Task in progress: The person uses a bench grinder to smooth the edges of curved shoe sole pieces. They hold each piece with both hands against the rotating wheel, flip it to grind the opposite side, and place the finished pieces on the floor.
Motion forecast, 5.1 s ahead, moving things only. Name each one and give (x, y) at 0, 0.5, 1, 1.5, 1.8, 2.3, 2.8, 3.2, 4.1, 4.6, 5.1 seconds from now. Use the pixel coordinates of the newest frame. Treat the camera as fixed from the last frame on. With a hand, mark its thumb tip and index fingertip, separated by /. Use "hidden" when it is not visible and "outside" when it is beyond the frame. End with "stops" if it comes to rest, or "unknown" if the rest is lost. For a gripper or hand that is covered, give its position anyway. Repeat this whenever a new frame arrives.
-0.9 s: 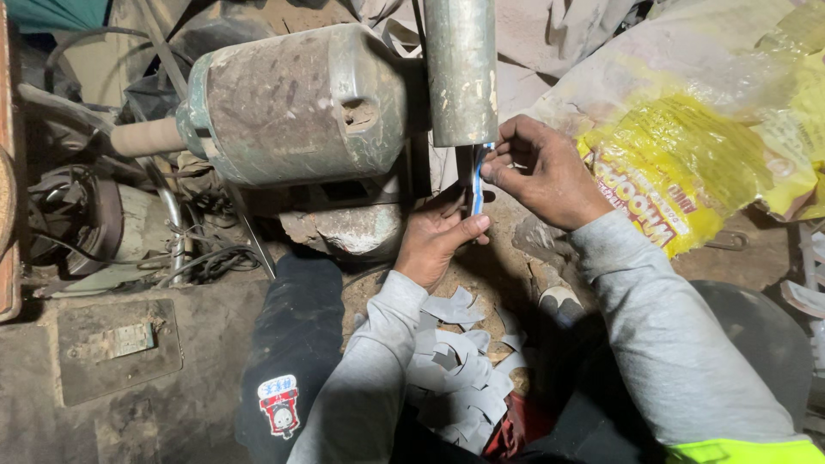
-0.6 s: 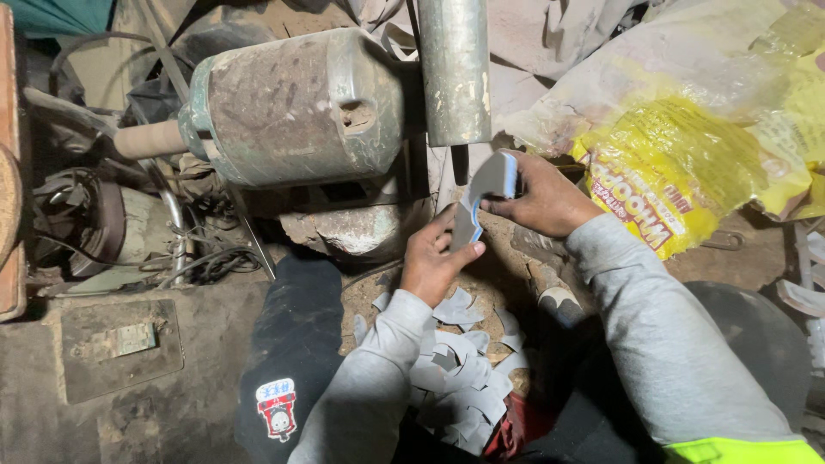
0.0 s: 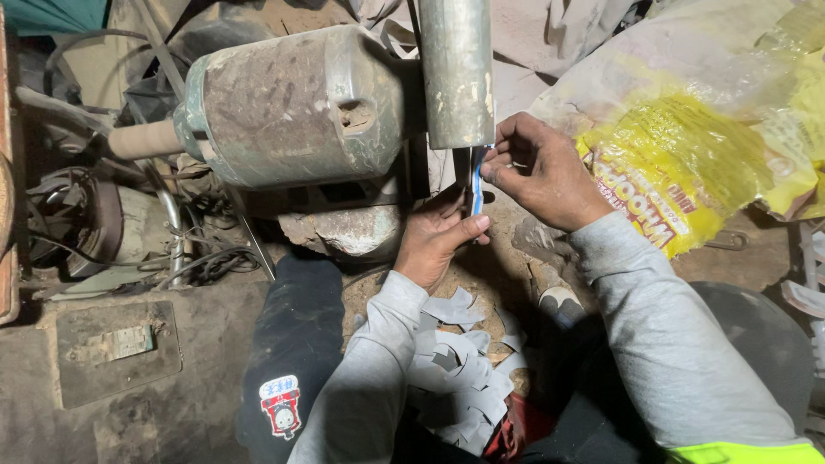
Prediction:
curved gray sole piece with blue edge: (477, 182) (474, 195) (481, 192) (475, 200) (473, 224) (474, 198) (471, 227) (476, 198) (479, 190) (475, 195) (486, 220)
left hand: (484, 221)/(484, 188) (481, 236)/(478, 198) (491, 246)/(469, 204) (485, 239)/(480, 202) (483, 270)/(474, 235) (483, 237)/(480, 205) (486, 273)/(467, 234) (485, 242)/(480, 205) (493, 243)/(469, 199) (483, 231)/(483, 197) (500, 269)/(496, 237)
right hand: (486, 169)/(492, 146) (481, 190)/(486, 170) (494, 199)/(494, 174) (476, 188)/(485, 172) (475, 222)/(482, 193) (478, 185)/(487, 168) (479, 227)/(485, 195) (478, 186)/(488, 168) (490, 192)/(494, 154) (479, 180)/(484, 163) (489, 221)/(492, 196)

